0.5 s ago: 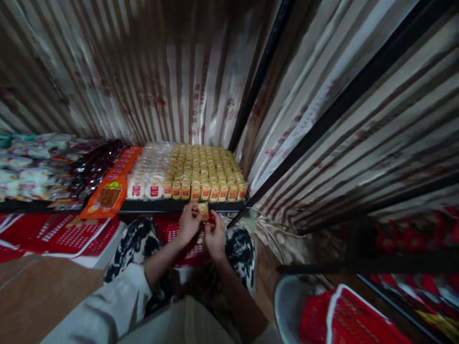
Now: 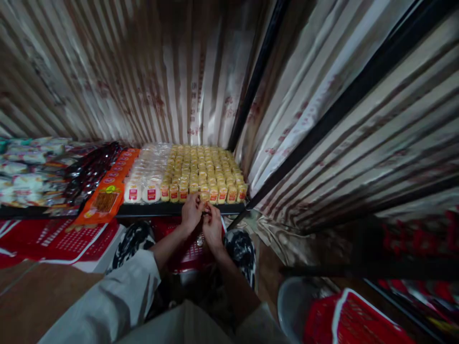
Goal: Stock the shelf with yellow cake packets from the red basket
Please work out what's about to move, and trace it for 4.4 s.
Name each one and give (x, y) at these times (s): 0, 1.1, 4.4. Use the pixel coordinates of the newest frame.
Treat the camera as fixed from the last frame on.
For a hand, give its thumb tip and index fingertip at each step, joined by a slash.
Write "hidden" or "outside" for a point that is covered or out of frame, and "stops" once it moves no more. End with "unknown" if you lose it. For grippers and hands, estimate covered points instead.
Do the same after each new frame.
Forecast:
left hand: (202, 202)/(201, 195) (198, 210)/(205, 201) (179, 236)/(177, 235)
right hand: (208, 217)/(207, 203) (205, 215)/(204, 200) (184, 232)/(186, 229)

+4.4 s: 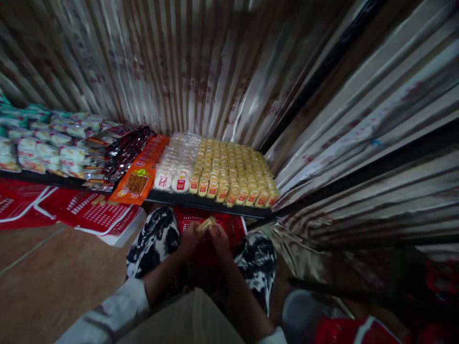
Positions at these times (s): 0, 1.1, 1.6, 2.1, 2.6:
yellow cake packet: (205, 226) (208, 222) (200, 206) (194, 191) (195, 190)
left hand: (203, 230)/(201, 228) (206, 230)/(203, 227) (197, 210)/(196, 204) (192, 192)/(190, 187) (193, 191)/(191, 187)
right hand: (209, 227)/(209, 224) (208, 228)/(208, 221) (203, 213)/(205, 205) (200, 203)/(198, 196) (201, 200)/(200, 190)

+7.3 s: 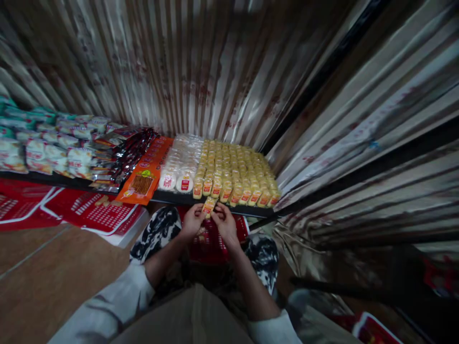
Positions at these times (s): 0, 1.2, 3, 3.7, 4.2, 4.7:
yellow cake packet: (209, 206) (207, 193) stops
yellow cake packet: hidden hidden hidden hidden (212, 228) (217, 207)
left hand: (207, 212)/(206, 207) (201, 197)/(198, 190) unknown
right hand: (211, 212)/(215, 205) (211, 198)/(212, 198) unknown

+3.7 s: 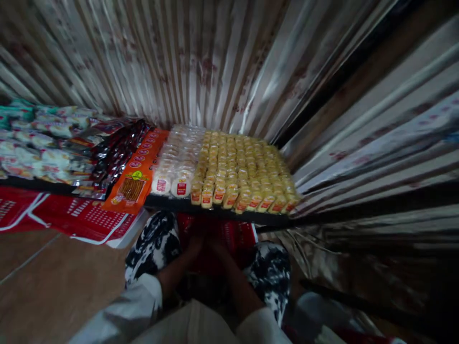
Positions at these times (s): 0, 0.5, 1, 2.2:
yellow cake packet: hidden (213, 237) (218, 215) (219, 199)
left hand: (203, 235)/(209, 233) (208, 242)/(210, 236) (213, 225)/(213, 215) (200, 205)/(196, 194)
right hand: (202, 234)/(201, 233) (217, 243)/(216, 229) (220, 224)/(224, 219) (218, 209)/(218, 208)

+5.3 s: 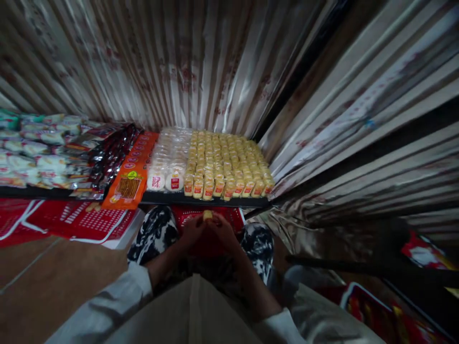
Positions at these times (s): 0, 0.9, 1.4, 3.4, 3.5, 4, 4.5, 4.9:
yellow cake packet: (208, 216) (224, 216) (243, 207) (269, 190) stops
right hand: (210, 222)/(209, 214) (231, 221)/(234, 212) (243, 217)/(247, 209) (253, 205)/(262, 194) (253, 205)/(267, 194) (255, 206)/(266, 194) (250, 203)/(255, 189) (254, 203)/(256, 190)

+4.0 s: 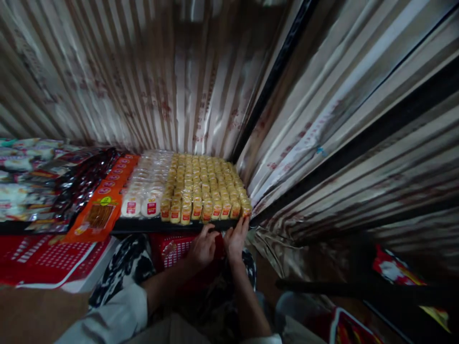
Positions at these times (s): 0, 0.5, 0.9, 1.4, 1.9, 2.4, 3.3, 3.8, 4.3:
left hand: (211, 241)/(219, 234) (205, 240)/(212, 232) (206, 239)/(213, 231) (206, 233)/(211, 219) (205, 234)/(211, 221) (178, 238)/(184, 221) (167, 232)/(171, 215) (165, 233)/(169, 214) (155, 261)/(165, 243)
right hand: (232, 228)/(242, 215) (228, 225)/(232, 210) (231, 226)/(232, 211) (224, 224)/(222, 210) (218, 228)/(213, 212) (208, 230)/(202, 214) (192, 229)/(183, 213) (185, 233)/(179, 217) (172, 254)/(167, 240)

